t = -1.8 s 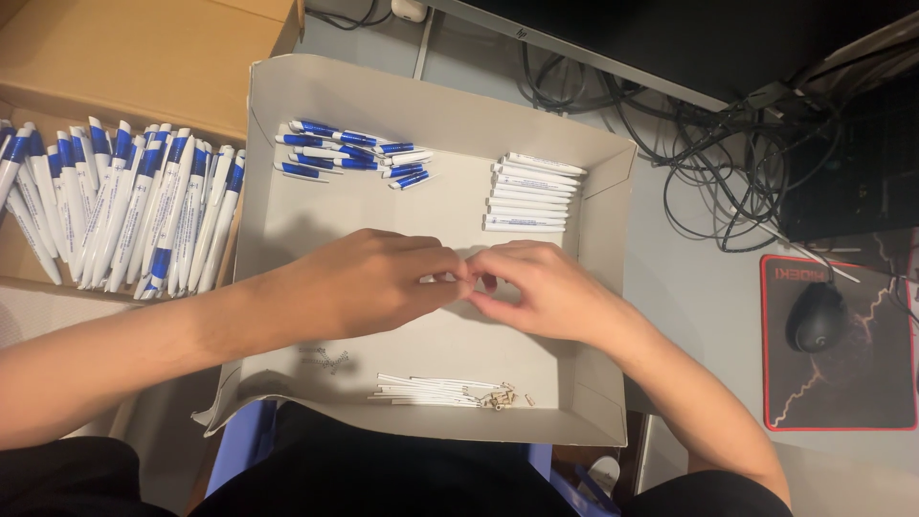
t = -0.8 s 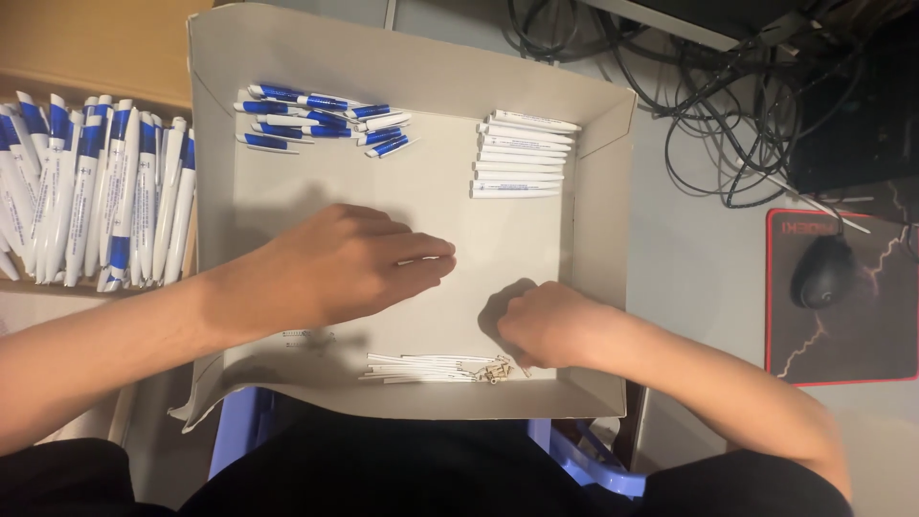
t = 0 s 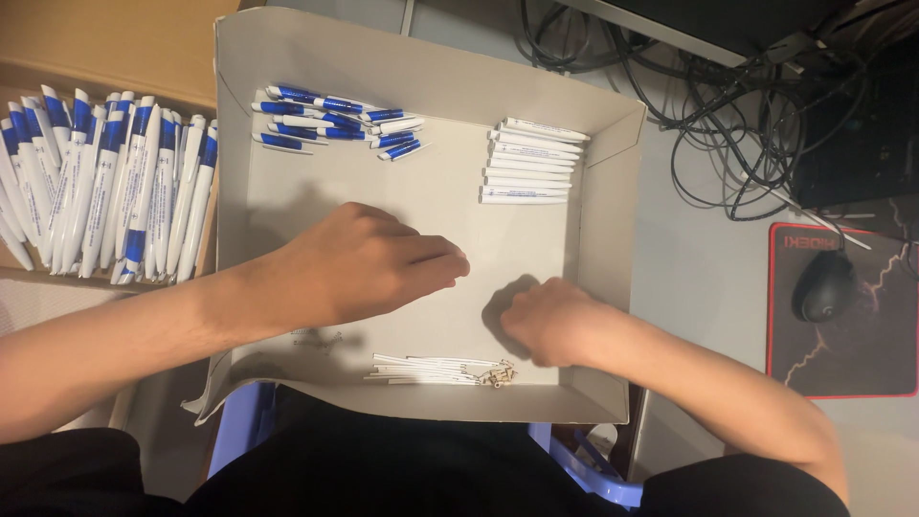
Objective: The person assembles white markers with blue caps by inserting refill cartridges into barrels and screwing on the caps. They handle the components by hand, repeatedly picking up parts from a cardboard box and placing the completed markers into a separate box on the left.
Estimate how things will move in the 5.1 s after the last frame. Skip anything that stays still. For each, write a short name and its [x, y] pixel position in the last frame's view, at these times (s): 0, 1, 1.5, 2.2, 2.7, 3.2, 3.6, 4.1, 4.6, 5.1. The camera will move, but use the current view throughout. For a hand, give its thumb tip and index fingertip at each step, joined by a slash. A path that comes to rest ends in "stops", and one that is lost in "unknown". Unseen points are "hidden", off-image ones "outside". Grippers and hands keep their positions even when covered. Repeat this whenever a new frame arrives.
white marker barrel: hidden [456, 275] [458, 273] [457, 272] [456, 270] [461, 269] [461, 267] [489, 245] [519, 252] [506, 257]
blue marker cap with white clip: [398, 126] [398, 126] [398, 126] [398, 126] [398, 126] [398, 126] [400, 123] [417, 156] [451, 224] [453, 246]
small brass-colored insert: hidden [479, 267] [459, 271] [458, 268] [466, 264] [471, 264] [473, 265] [478, 240] [479, 232] hidden
left hand: [449, 271]/[442, 276] [444, 278]/[445, 269] [440, 274]/[443, 270] [439, 274]/[441, 264] [354, 137]/[337, 143] [377, 123]/[357, 127] [364, 113]/[363, 129] [404, 164]/[403, 154] [428, 208]/[424, 210] [439, 249]/[447, 234]
right hand: [540, 349]/[536, 335] [490, 272]/[477, 272] [474, 274]/[457, 277] [471, 275]/[461, 278] [477, 275]/[475, 271] [478, 274]/[476, 265] [477, 275]/[471, 257] [491, 257]/[483, 242] [502, 247]/[491, 235] [492, 260]/[479, 238]

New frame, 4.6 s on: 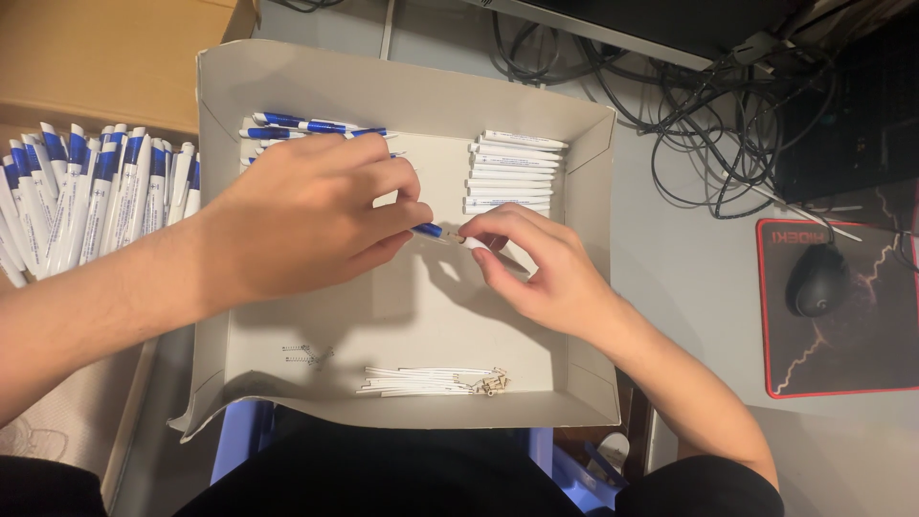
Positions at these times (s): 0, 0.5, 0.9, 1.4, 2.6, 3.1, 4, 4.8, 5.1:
white marker barrel: [495, 254] [484, 259] [477, 268] [475, 268] [468, 267] [472, 307] [467, 290] stops
blue marker cap with white clip: [428, 230] [433, 252] [423, 262] [442, 268] [395, 262] [396, 305] [380, 291] stops
left hand: [404, 216]/[400, 217] [419, 256]/[427, 240] [419, 274]/[428, 266] [421, 271]/[429, 278] [400, 267]/[422, 251] [387, 309]/[421, 296] [379, 302]/[382, 297] [378, 307]/[389, 292] [377, 308]/[388, 292]
right hand: [479, 250]/[467, 238] [471, 263]/[456, 243] [463, 274]/[463, 274] [461, 276]/[477, 270] [516, 279]/[482, 257] [550, 298]/[505, 294] [505, 302]/[499, 291] [503, 300]/[494, 293] [500, 304]/[490, 290]

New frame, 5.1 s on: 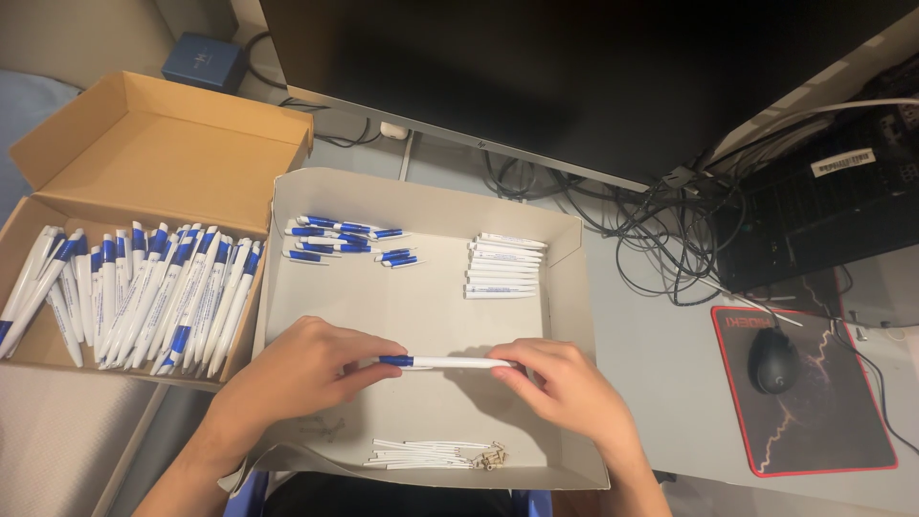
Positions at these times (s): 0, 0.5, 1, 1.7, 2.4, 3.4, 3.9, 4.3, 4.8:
right hand: [498, 373]/[489, 361] [504, 367]/[498, 367] [504, 369]/[501, 368] [502, 373]/[501, 371] [498, 380]/[498, 369] [504, 371]/[503, 376] [503, 371]/[506, 381] [503, 370]/[501, 369] [501, 371]/[497, 367]

